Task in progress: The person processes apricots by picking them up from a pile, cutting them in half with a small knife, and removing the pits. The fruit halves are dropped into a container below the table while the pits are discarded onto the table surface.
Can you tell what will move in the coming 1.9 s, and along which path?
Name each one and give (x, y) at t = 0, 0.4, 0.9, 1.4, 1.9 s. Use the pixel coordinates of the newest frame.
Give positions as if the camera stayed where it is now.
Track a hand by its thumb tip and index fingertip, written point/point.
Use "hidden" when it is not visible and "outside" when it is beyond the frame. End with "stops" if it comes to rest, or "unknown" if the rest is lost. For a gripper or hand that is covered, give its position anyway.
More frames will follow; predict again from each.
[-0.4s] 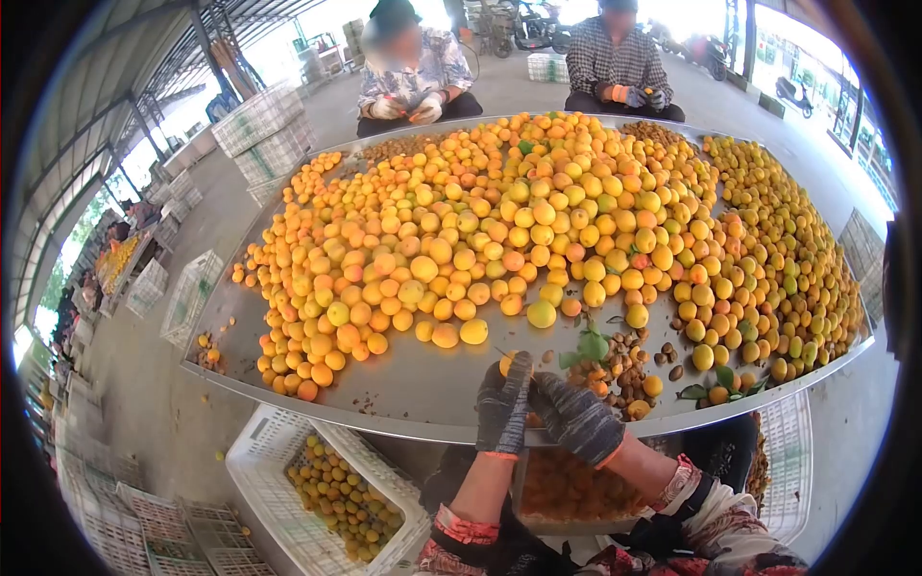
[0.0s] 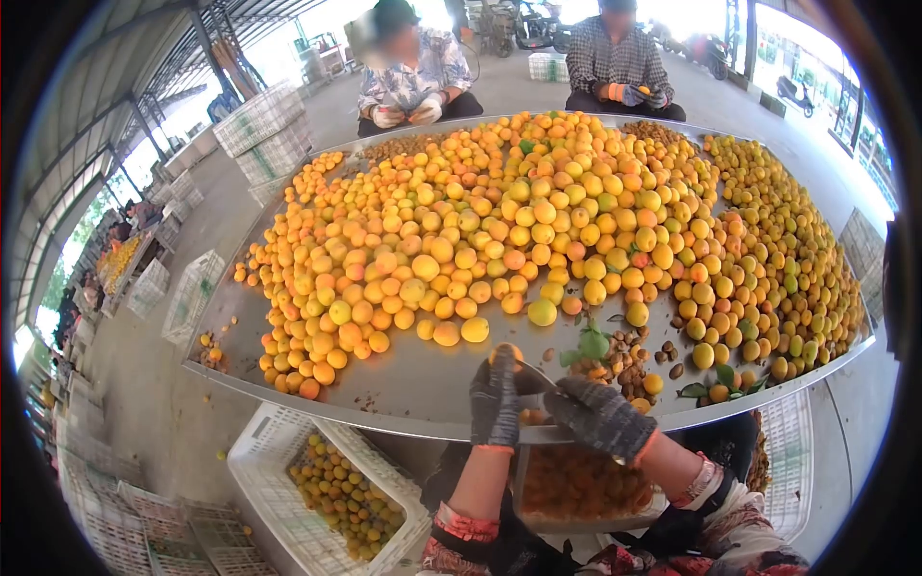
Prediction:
small knife: (539, 376) (561, 344) (552, 346) (572, 364) (650, 343)
orange apricot: (507, 356) (559, 379) (549, 376) (556, 381) (615, 376)
left hand: (506, 353)/(516, 359) (542, 363)/(559, 373) (528, 363)/(541, 360) (532, 362)/(545, 360) (576, 412)/(585, 403)
right hand: (559, 413)/(550, 396) (563, 396)/(558, 351) (540, 399)/(548, 351) (549, 401)/(566, 360) (630, 399)/(624, 360)

